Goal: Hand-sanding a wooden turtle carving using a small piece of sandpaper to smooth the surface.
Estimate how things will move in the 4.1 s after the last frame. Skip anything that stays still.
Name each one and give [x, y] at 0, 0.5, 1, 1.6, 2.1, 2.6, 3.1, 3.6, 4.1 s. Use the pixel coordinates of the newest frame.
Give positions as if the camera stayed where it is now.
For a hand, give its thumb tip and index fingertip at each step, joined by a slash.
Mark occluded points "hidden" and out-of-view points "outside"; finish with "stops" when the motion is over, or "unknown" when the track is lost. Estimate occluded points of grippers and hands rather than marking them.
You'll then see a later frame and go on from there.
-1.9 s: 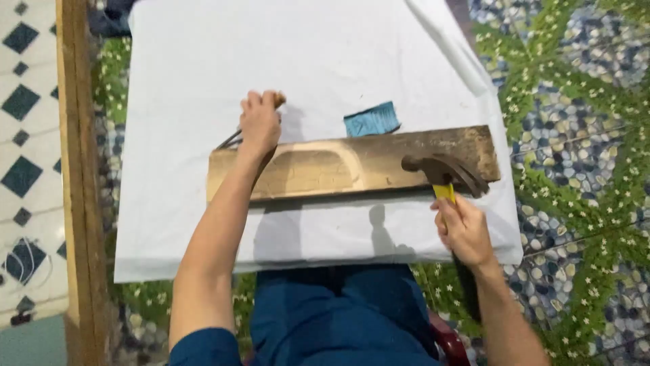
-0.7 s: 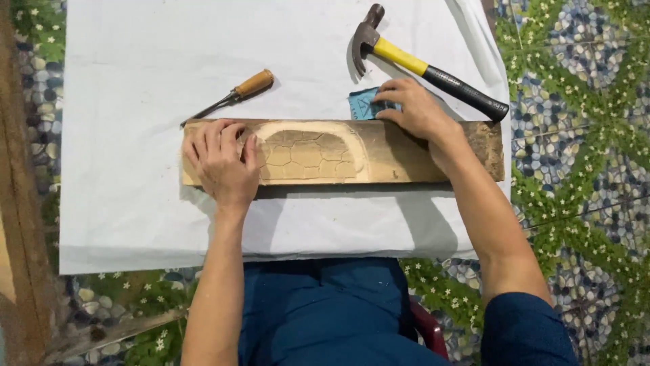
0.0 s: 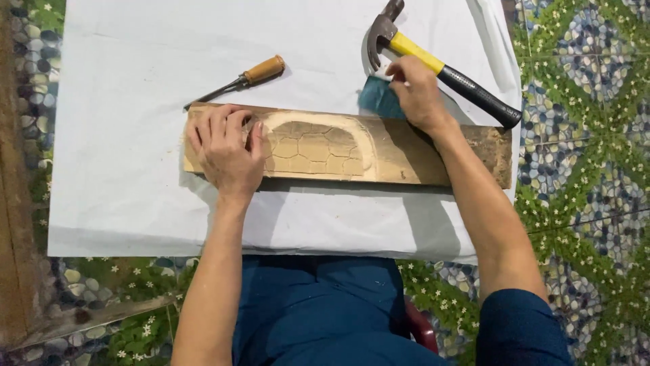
small blue sandpaper piece: [380, 98] [375, 116] [362, 127] [371, 146] [361, 149] [378, 163] [364, 143] [360, 149] [357, 132]
left hand: [256, 122]/[249, 117] [259, 119]/[248, 113] [258, 117]/[247, 113] [255, 117]/[250, 118] [295, 142]/[291, 144] stops
right hand: [393, 81]/[389, 75] [370, 138]/[382, 114] [370, 135]/[358, 132] [380, 156]/[369, 154] [369, 162]/[357, 158] [392, 173]/[376, 173] [377, 154]/[364, 152] [373, 161]/[361, 161] [363, 146]/[357, 142]

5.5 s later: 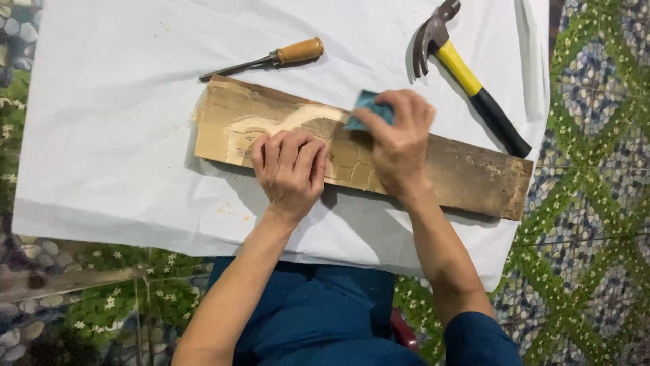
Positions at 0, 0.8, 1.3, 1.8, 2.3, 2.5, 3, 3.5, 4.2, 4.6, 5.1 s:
small blue sandpaper piece: [370, 112] [322, 126] [325, 131] [297, 161] [345, 168] [355, 152] [352, 173] [352, 149] [385, 119] [379, 129] [383, 141]
left hand: [323, 146]/[321, 146] [266, 132]/[254, 123] [266, 134]/[254, 121] [255, 137]/[252, 125] [257, 135]/[254, 125] [261, 134]/[256, 124] [261, 134]/[255, 126] [262, 132]/[257, 126] stops
right hand: [351, 127]/[358, 116] [301, 146]/[308, 129] [304, 157]/[307, 141] [287, 183]/[286, 171] [341, 179]/[330, 182] [341, 164]/[338, 159] [338, 189]/[336, 189] [329, 165]/[335, 164] [365, 134]/[370, 132] [357, 147]/[360, 143] [359, 158]/[364, 158]

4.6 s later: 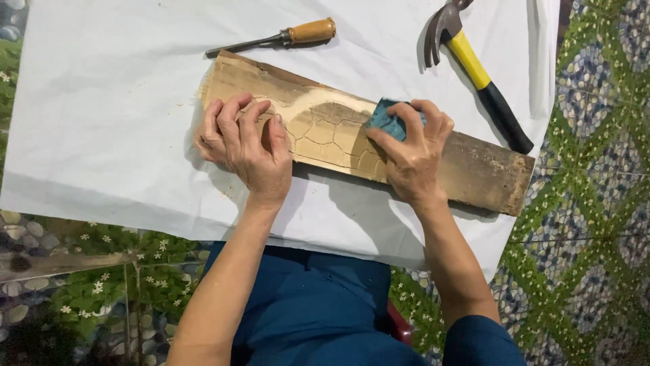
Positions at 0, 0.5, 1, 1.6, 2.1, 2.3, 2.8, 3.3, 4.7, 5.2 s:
small blue sandpaper piece: [389, 119] [393, 131] [388, 139] [387, 137] [383, 142] [385, 140] [393, 141] [378, 151] [413, 151] [405, 149]
right hand: [366, 136]/[369, 133] [367, 148]/[373, 148] [367, 154]/[370, 145] [366, 146]/[372, 149] [363, 149]/[367, 153] [363, 150]/[368, 152] [372, 149]/[376, 153] [361, 158]/[366, 165] [398, 159]/[403, 161] [385, 157]/[390, 162]

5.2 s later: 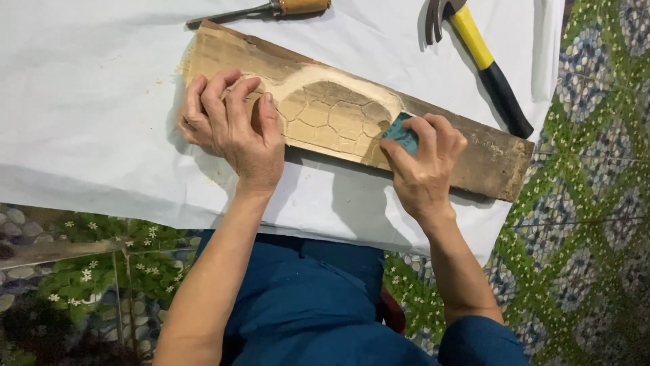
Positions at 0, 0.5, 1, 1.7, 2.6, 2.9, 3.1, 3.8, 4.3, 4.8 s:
small blue sandpaper piece: [402, 133] [408, 129] [417, 110] [407, 99] [393, 87] [393, 82] [411, 92] [383, 89] [372, 90] [350, 108]
right hand: [382, 142]/[387, 148] [386, 134]/[394, 140] [390, 117]/[398, 120] [386, 108]/[388, 109] [370, 97]/[373, 100] [373, 90]/[376, 90] [389, 99]/[390, 101] [366, 107]/[362, 98] [356, 100]/[357, 97] [319, 115]/[334, 109]

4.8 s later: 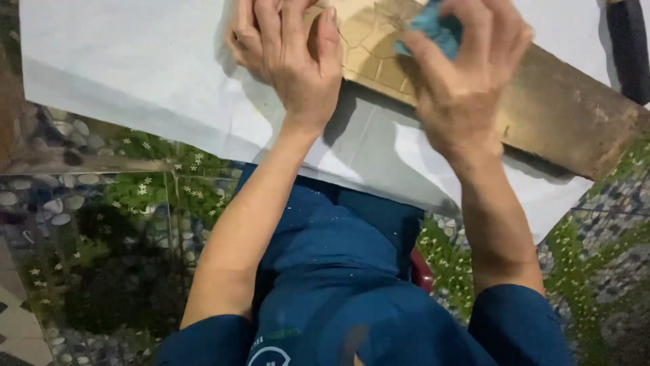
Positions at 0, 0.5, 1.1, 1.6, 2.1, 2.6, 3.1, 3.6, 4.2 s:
small blue sandpaper piece: [432, 30] [402, 49] outside outside outside [372, 17] [374, 45] [437, 17] [406, 40]
left hand: [323, 16]/outside [327, 16]/outside [329, 4]/outside [328, 2]/outside [312, 3]/outside [309, 5]/outside [308, 4]/outside [320, 2]/outside [322, 2]/outside
right hand: [390, 38]/[410, 31] [384, 69]/[375, 66] [369, 5]/outside outside [344, 16]/[359, 12] [334, 44]/[348, 43] [350, 62]/[358, 61] [400, 38]/[409, 39] [376, 62]/[384, 62]

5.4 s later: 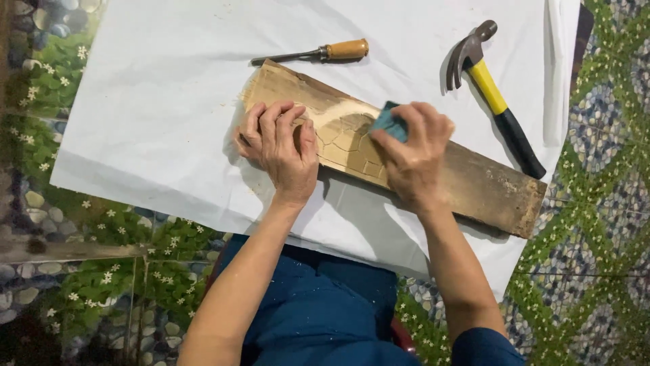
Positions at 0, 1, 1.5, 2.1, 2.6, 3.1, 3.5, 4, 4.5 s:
small blue sandpaper piece: [390, 122] [401, 122] [406, 109] [417, 125] [398, 117] [423, 121] [429, 123] [406, 129] [421, 126]
right hand: [367, 132]/[376, 134] [377, 134]/[387, 138] [381, 119]/[390, 123] [393, 135]/[402, 138] [375, 129]/[383, 132] [403, 128]/[409, 132] [407, 131]/[414, 136] [383, 139]/[392, 142] [396, 131]/[408, 137]

